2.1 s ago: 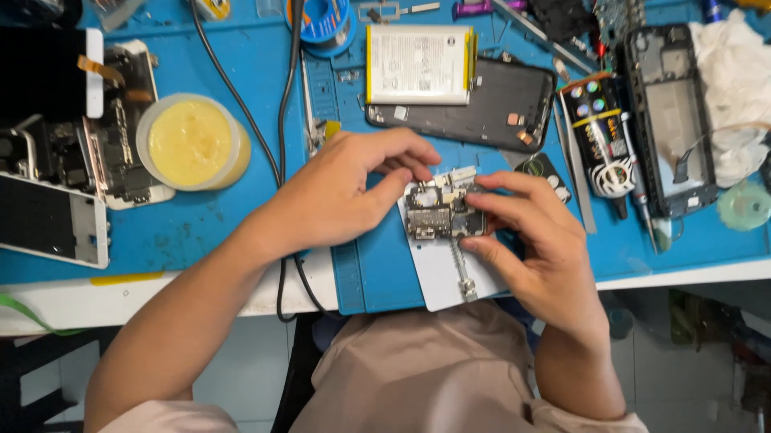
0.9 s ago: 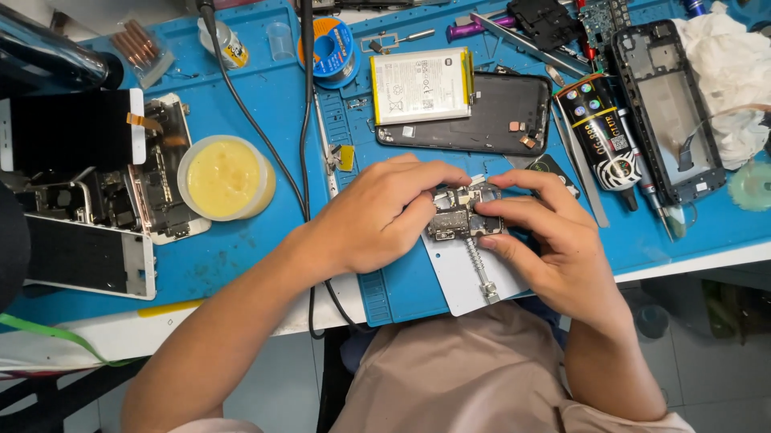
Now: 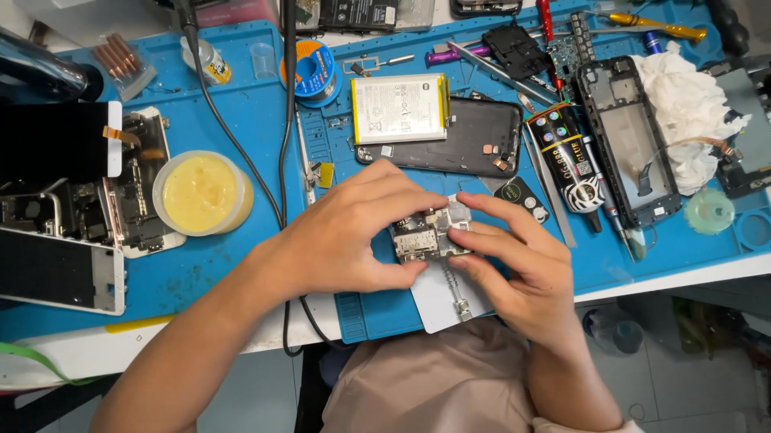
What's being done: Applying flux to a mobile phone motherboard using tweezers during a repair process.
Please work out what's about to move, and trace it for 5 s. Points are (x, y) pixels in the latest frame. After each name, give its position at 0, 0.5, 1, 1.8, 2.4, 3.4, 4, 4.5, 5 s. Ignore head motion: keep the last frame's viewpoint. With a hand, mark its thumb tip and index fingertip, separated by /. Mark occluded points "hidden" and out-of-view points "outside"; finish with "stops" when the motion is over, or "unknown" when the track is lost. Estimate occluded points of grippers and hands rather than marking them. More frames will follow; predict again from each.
phone motherboard: (431, 233) (421, 163) (420, 178) (436, 231) (435, 234) (429, 232) (426, 235) stops
left hand: (428, 269)/(449, 204) (420, 206)/(421, 145) (419, 223)/(420, 139) (432, 248)/(447, 197) (430, 257)/(452, 206) (398, 215)/(427, 205) (401, 212)/(425, 204) (400, 215)/(425, 204) (401, 216)/(415, 217)
right hand: (458, 256)/(457, 231) (426, 243)/(429, 227) (429, 248)/(439, 251) (445, 252)/(453, 221) (445, 255)/(452, 228) (446, 256)/(450, 238) (441, 257)/(443, 241) (439, 263)/(444, 246) (437, 266)/(441, 249)

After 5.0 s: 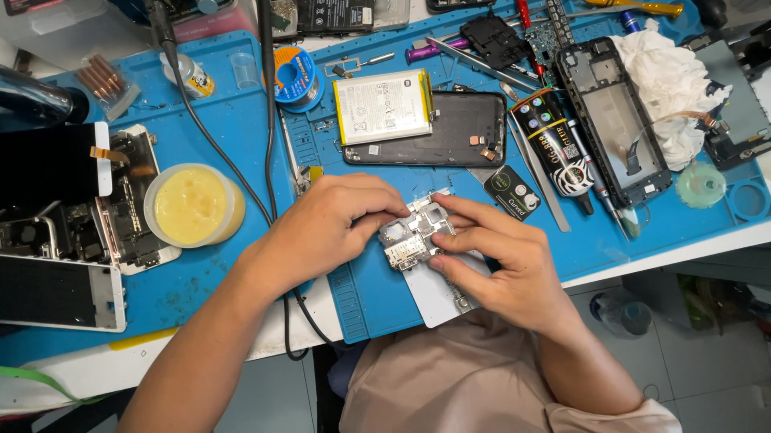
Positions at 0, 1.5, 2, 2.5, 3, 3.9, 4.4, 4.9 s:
left hand: (393, 214)/(406, 214) (386, 210)/(397, 210) (397, 207)/(404, 209) (397, 206)/(405, 208) (417, 275)/(417, 198) (418, 263)/(390, 230) (417, 261)/(393, 228) (421, 257)/(397, 225)
right hand: (431, 261)/(434, 244) (434, 263)/(438, 249) (434, 257)/(440, 246) (433, 255)/(442, 248) (434, 253)/(440, 244) (441, 251)/(449, 246) stops

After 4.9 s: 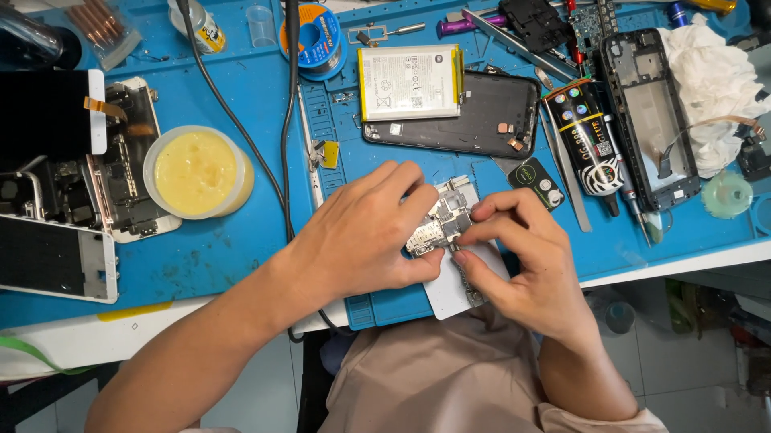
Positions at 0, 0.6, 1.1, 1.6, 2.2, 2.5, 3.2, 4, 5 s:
left hand: (434, 247)/(413, 213) (432, 248)/(417, 206) (405, 231)/(426, 199) (423, 257)/(440, 194) (437, 249)/(432, 202) (439, 248)/(434, 201) (462, 250)/(439, 194) (456, 246)/(436, 198) (457, 246)/(446, 184)
right hand: (461, 248)/(462, 240) (469, 214)/(458, 205) (475, 206)/(464, 200) (480, 204)/(469, 200) (470, 242)/(461, 206) (461, 251)/(459, 209) (464, 239)/(471, 231) (478, 300)/(481, 300) (479, 293)/(473, 282)

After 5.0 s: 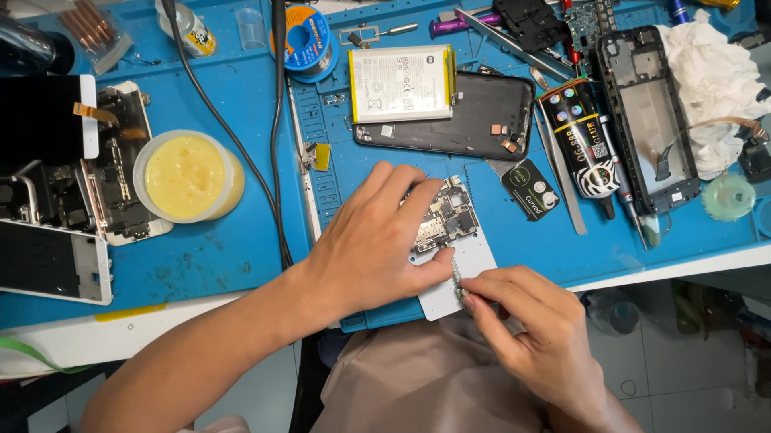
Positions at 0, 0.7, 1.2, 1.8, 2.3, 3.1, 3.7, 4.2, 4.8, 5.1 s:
left hand: (449, 248)/(438, 186) (432, 253)/(438, 189) (433, 254)/(439, 192) (431, 254)/(434, 195) (452, 293)/(441, 177) stops
right hand: (471, 296)/(465, 285) (469, 295)/(467, 256) (472, 294)/(469, 243) (474, 294)/(469, 245) (471, 291)/(464, 279) (475, 290)/(463, 274) (488, 286)/(469, 272) (470, 292)/(466, 274) (484, 284)/(455, 274) (466, 288)/(460, 276)

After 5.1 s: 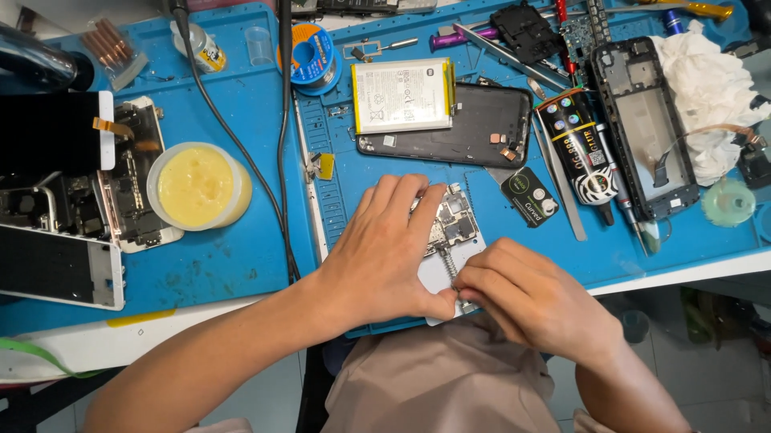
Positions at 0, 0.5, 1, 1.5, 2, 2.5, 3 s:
left hand: (453, 295)/(444, 190) (453, 293)/(445, 189) (454, 291)/(446, 176) (455, 285)/(456, 167) (436, 260)/(437, 158) (436, 250)/(441, 171) (429, 271)/(443, 181)
right hand: (464, 293)/(458, 282) (485, 287)/(459, 282) (476, 292)/(457, 281) (468, 277)/(456, 274) (501, 227)/(485, 221) (494, 239)/(470, 231) (483, 249)/(475, 236)

